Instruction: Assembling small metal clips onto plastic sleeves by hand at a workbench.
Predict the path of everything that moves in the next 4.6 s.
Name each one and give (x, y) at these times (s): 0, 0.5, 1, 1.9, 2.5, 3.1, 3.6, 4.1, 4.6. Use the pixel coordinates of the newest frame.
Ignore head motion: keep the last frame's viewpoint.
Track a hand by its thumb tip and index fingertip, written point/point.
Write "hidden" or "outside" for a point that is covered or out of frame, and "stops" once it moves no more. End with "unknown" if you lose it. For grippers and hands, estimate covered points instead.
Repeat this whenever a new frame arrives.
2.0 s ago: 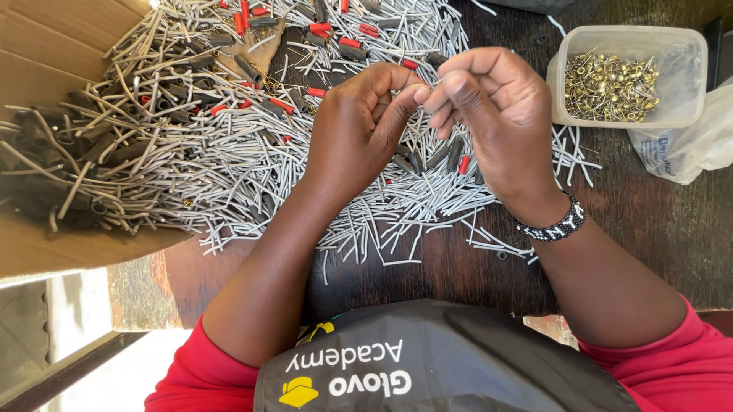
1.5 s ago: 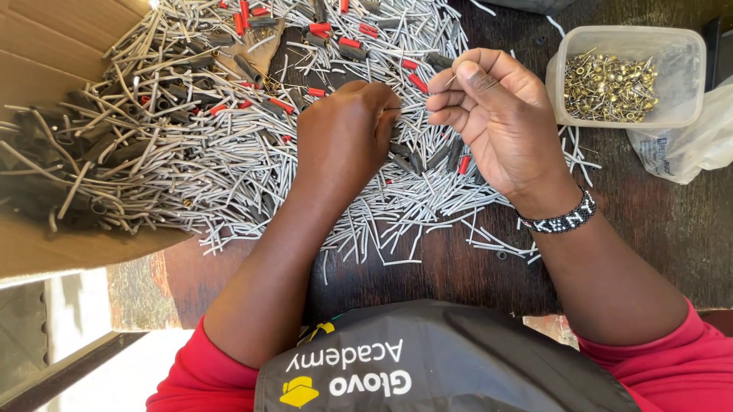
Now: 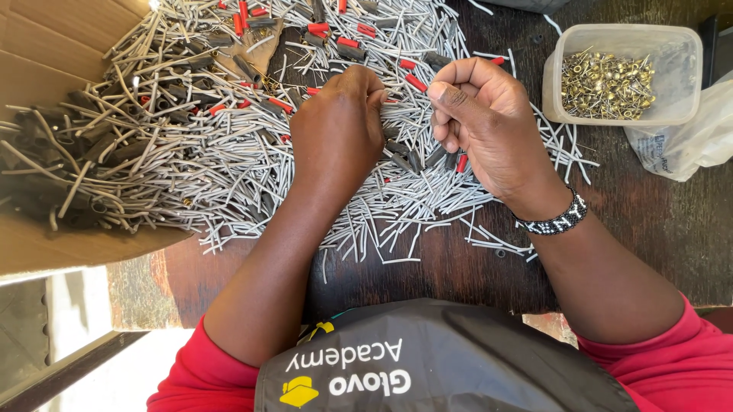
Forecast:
bunch of thin grey sleeves: (435, 105) (433, 105) (435, 112) (431, 115) (427, 117) (424, 119) (424, 118) (423, 118) (423, 106)
left hand: (378, 95)/(374, 95) (416, 95)/(411, 93) (405, 115)/(391, 94) (394, 111)/(385, 102) (394, 114)/(384, 102) (394, 114)/(386, 110) (387, 111)/(383, 113) (378, 118)/(382, 117) (415, 100)/(412, 99)
right hand: (433, 88)/(437, 89) (430, 86)/(429, 93) (432, 82)/(433, 94) (428, 90)/(428, 99) (422, 92)/(422, 98) (420, 96)/(420, 100) (419, 96)/(420, 101) (419, 95)/(420, 100) (423, 87)/(424, 97)

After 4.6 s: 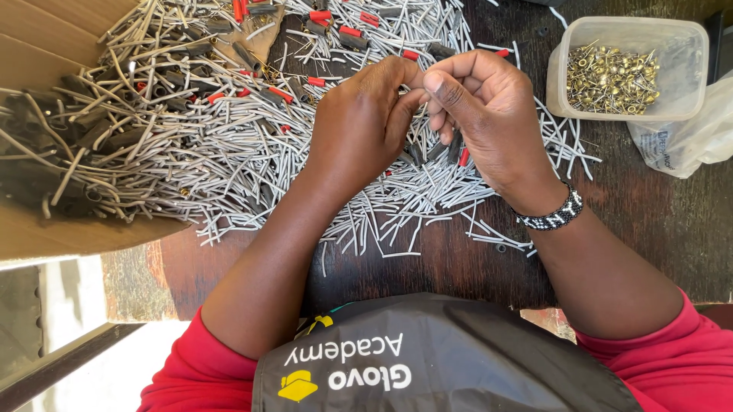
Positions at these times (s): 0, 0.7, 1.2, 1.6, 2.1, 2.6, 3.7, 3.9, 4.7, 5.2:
bunch of thin grey sleeves: (428, 96) (438, 90) (429, 67) (430, 64) (421, 75) (421, 73) (453, 103) (453, 103) (450, 108) (442, 117)
thin grey sleeve: hidden hidden hidden hidden (428, 84) (426, 82) (434, 88) (434, 89) (427, 93) (420, 103)
left hand: (420, 90)/(417, 88) (397, 106)/(391, 108) (398, 106)/(384, 119) (396, 109)/(390, 109) (417, 90)/(410, 95) (420, 88)/(407, 95) (426, 102)/(409, 108) (425, 102)/(410, 108) (420, 106)/(402, 113) (415, 111)/(402, 112)
right hand: (429, 75)/(429, 86) (442, 71)/(453, 79) (441, 77)/(430, 61) (439, 81)/(427, 62) (440, 90)/(421, 70) (433, 92)/(418, 76) (447, 66)/(440, 85) (448, 66)/(442, 85) (440, 75)/(437, 85) (425, 85)/(421, 94)

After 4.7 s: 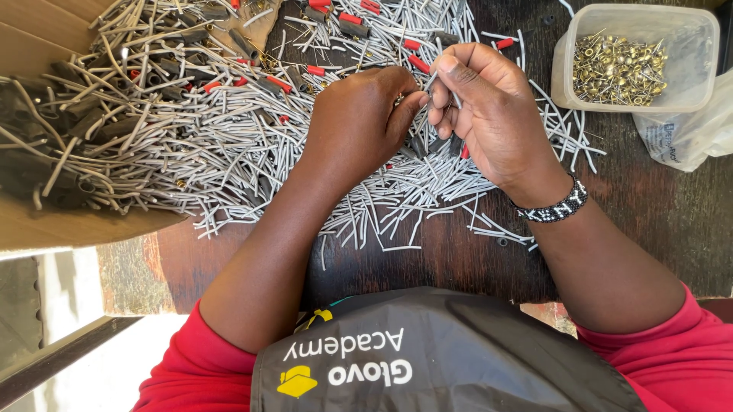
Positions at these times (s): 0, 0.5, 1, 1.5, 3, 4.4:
bunch of thin grey sleeves: (454, 97) (445, 107) (443, 108) (470, 82) (436, 111) (477, 97)
thin grey sleeve: (429, 82) (422, 92) (421, 93) (452, 78) hidden hidden
left hand: (422, 96)/(404, 104) (417, 101)/(404, 102) (415, 102)/(402, 104) (411, 107)/(399, 105) (438, 69)/(435, 82) (409, 109)/(404, 107)
right hand: (443, 63)/(440, 74) (427, 73)/(423, 83) (428, 74)/(426, 84) (472, 43)/(460, 65) (455, 51)/(414, 96) (485, 29)/(464, 80)

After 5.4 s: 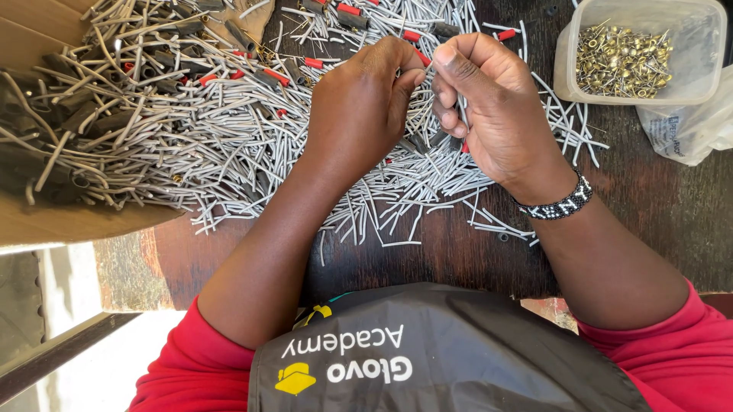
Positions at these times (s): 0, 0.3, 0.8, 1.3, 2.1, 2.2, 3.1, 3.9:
bent thin grey sleeve: (429, 69) (432, 71) (427, 74) (428, 78) (433, 79) (432, 84) (424, 78) hidden
left hand: (420, 70)/(412, 76) (422, 72)/(416, 76) (425, 93)/(415, 74) (415, 103)/(406, 87) (411, 96)/(406, 91) (413, 95)/(404, 90) (414, 84)/(408, 81) (422, 68)/(411, 77)
right hand: (441, 53)/(444, 72) (442, 54)/(445, 63) (450, 46)/(448, 65) (448, 48)/(446, 67) (457, 45)/(447, 63) (456, 45)/(448, 63) (437, 56)/(425, 69) (426, 70)/(408, 78)

